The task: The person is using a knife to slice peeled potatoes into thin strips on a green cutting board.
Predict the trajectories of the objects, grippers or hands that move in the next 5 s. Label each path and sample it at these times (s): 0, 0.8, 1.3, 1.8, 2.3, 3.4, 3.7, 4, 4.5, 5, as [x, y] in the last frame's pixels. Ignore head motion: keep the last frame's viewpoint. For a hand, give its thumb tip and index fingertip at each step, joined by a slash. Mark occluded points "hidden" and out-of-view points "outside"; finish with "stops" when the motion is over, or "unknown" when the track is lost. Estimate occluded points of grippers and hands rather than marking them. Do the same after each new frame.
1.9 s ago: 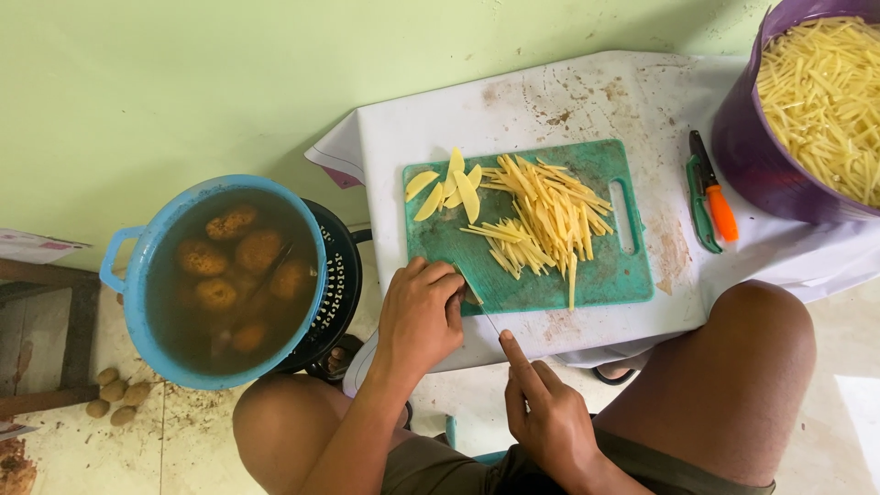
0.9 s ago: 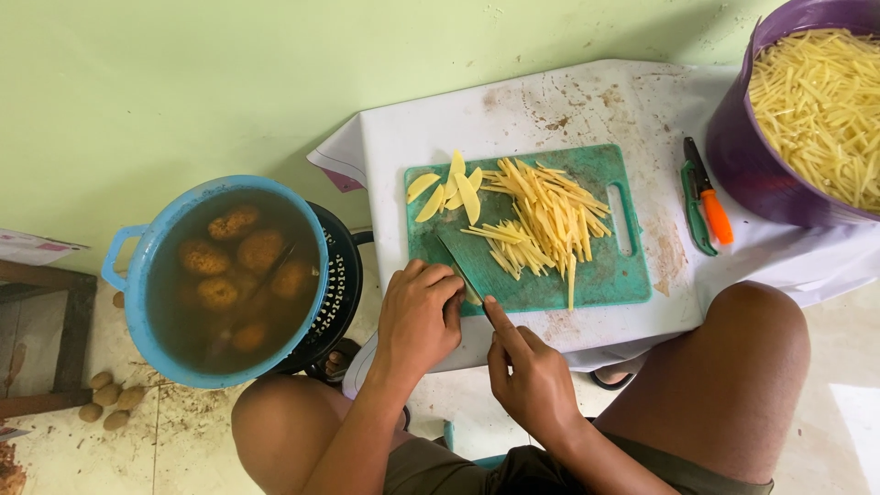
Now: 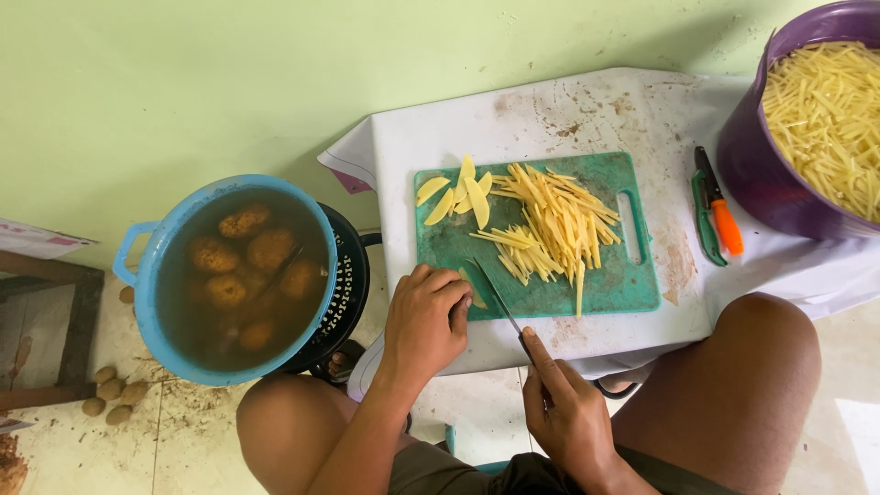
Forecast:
black-handled kitchen knife: [518, 331] [499, 332] [495, 320] [504, 336] [503, 337] [501, 338] [495, 328] [508, 344] [515, 348] [525, 369]
right hand: [536, 376]/[529, 331] [522, 381]/[510, 333] [517, 367]/[507, 320] [528, 382]/[518, 336] [523, 383]/[515, 336] [523, 387]/[514, 339] [516, 375]/[506, 326] [530, 395]/[520, 345] [538, 398]/[526, 347] [548, 425]/[539, 373]

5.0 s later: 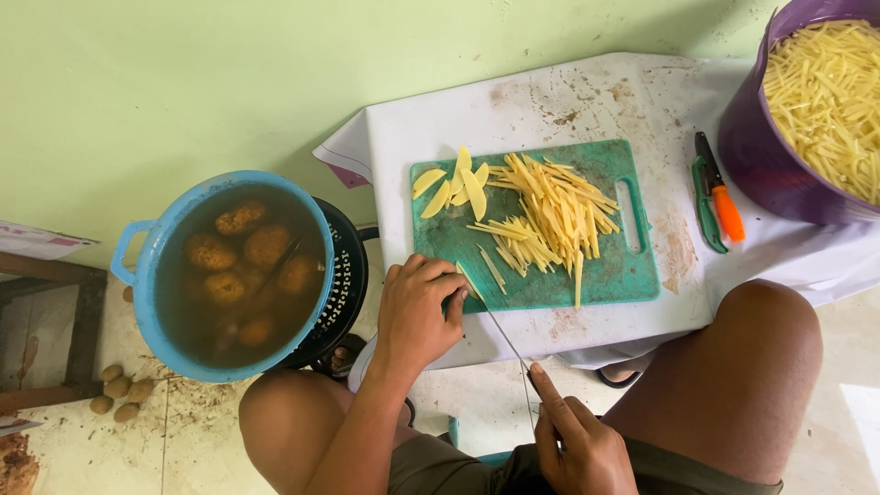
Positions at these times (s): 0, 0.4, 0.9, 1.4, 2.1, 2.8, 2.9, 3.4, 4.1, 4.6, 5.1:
black-handled kitchen knife: [523, 362] [513, 348] [504, 312] [496, 324] [490, 322] [517, 353] [522, 358] [521, 341] [538, 324] [565, 315] [608, 286]
peeled potato slice: [467, 281] [467, 281] [465, 283] [464, 281] [465, 282] [466, 281] [466, 281] [462, 281] [494, 267] hidden hidden
left hand: [458, 294]/[463, 290] [459, 296]/[464, 289] [456, 295]/[462, 293] [454, 297]/[459, 292] [452, 295]/[458, 289] [457, 291]/[461, 287] [456, 291]/[461, 290] [442, 279]/[444, 278] [437, 281]/[438, 273] [440, 280]/[439, 272] [439, 266]/[440, 256]
right hand: [547, 417]/[537, 366] [537, 398]/[525, 348] [523, 360]/[513, 313] [517, 369]/[507, 320] [511, 368]/[499, 320] [543, 404]/[530, 354] [547, 407]/[536, 360] [542, 385]/[533, 339] [564, 366]/[550, 323] [592, 351]/[576, 312] [623, 335]/[630, 296]

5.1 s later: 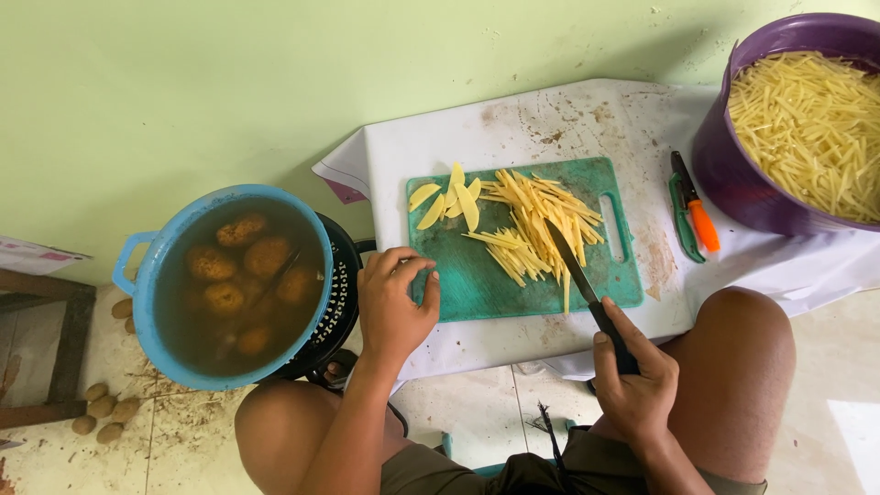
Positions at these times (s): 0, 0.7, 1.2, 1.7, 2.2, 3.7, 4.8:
black-handled kitchen knife: [588, 296] [585, 305] [583, 306] [577, 309] [508, 329] [486, 335] [478, 321]
peeled potato slice: [467, 206] [467, 206] [474, 217] [462, 251] [448, 289] [459, 294] [459, 298]
left hand: [431, 276]/[433, 267] [446, 216]/[469, 197] [449, 209]/[465, 199] [448, 222]/[450, 216] [444, 296]/[441, 298] [440, 298]/[450, 301] [440, 300]/[448, 301]
right hand: [604, 341]/[609, 305] [602, 354]/[602, 314] [599, 353]/[599, 313] [593, 356]/[593, 316] [528, 374]/[524, 330] [510, 381]/[498, 331] [498, 365]/[490, 319]

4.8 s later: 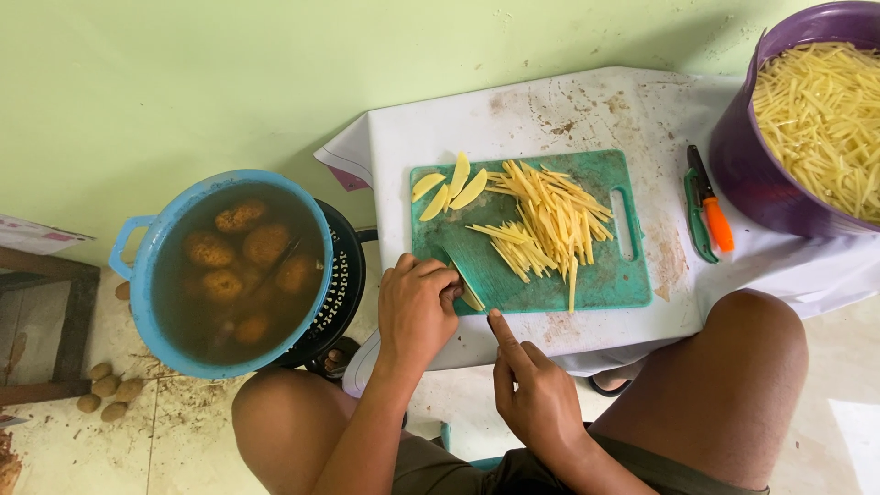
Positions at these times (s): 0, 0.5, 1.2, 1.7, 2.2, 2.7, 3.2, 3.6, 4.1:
black-handled kitchen knife: [485, 313] [513, 354] [500, 330] [494, 330] [491, 329] [485, 318] [491, 328] [499, 331] [499, 327]
right hand: [505, 359]/[497, 311] [537, 405]/[526, 355] [521, 375]/[513, 328] [512, 375]/[505, 327] [510, 376]/[503, 328] [503, 363]/[495, 315] [511, 374]/[504, 326] stops

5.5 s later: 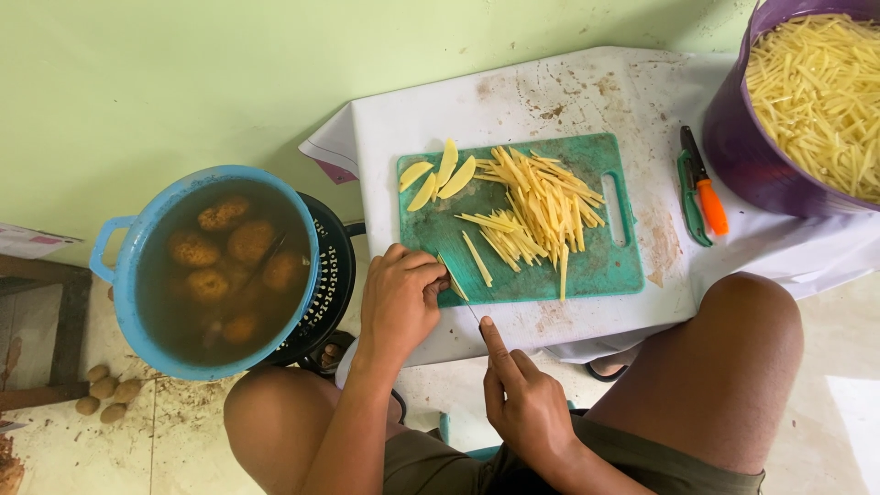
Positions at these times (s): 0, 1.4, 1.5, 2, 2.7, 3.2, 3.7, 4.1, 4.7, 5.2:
black-handled kitchen knife: [477, 322] [491, 332] [490, 328] [500, 313] [477, 322] [471, 309] [491, 341] [473, 311] [474, 318] [466, 309]
right hand: [497, 369]/[490, 317] [512, 380]/[504, 330] [510, 374]/[500, 326] [517, 360]/[512, 311] [498, 371]/[489, 319] [490, 355]/[484, 306] [512, 392]/[505, 339] [490, 359]/[485, 306] [493, 368]/[485, 315] [486, 358]/[480, 307]

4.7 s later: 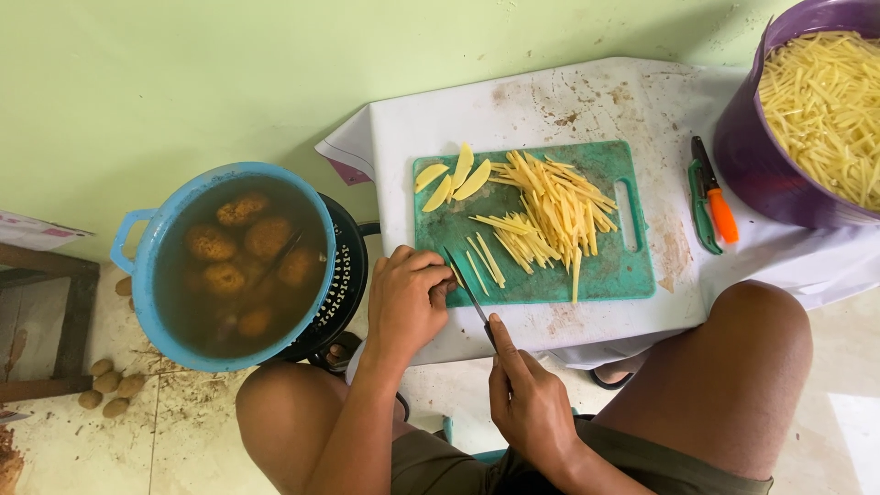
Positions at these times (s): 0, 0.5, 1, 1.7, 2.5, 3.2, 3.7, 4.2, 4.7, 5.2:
black-handled kitchen knife: [484, 319] [476, 310] [489, 319] [493, 328] [542, 305] [563, 291] [566, 293] [561, 295] [535, 308] [519, 319]
peeled potato slice: [458, 276] [460, 277] [455, 276] [455, 275] [503, 260] hidden hidden hidden hidden hidden
peeled potato slice: [439, 194] [439, 194] [439, 194] [439, 194] [439, 194] [439, 194] [438, 194] [438, 208] [467, 291] [463, 292]
left hand: [439, 285]/[449, 281] [437, 285]/[448, 279] [439, 283]/[452, 281] [429, 268]/[427, 258] [429, 269]/[429, 258] [440, 258]/[438, 248] [439, 211]/[432, 191] [423, 221]/[427, 208] [449, 295]/[466, 289] [444, 308]/[446, 296]
right hand: [502, 369]/[496, 316] [495, 359]/[491, 308] [506, 363]/[501, 314] [519, 372]/[504, 324] [571, 343]/[554, 304] [579, 338]/[578, 295] [581, 341]/[580, 297] [578, 344]/[576, 298] [556, 352]/[552, 308] [542, 361]/[537, 318]

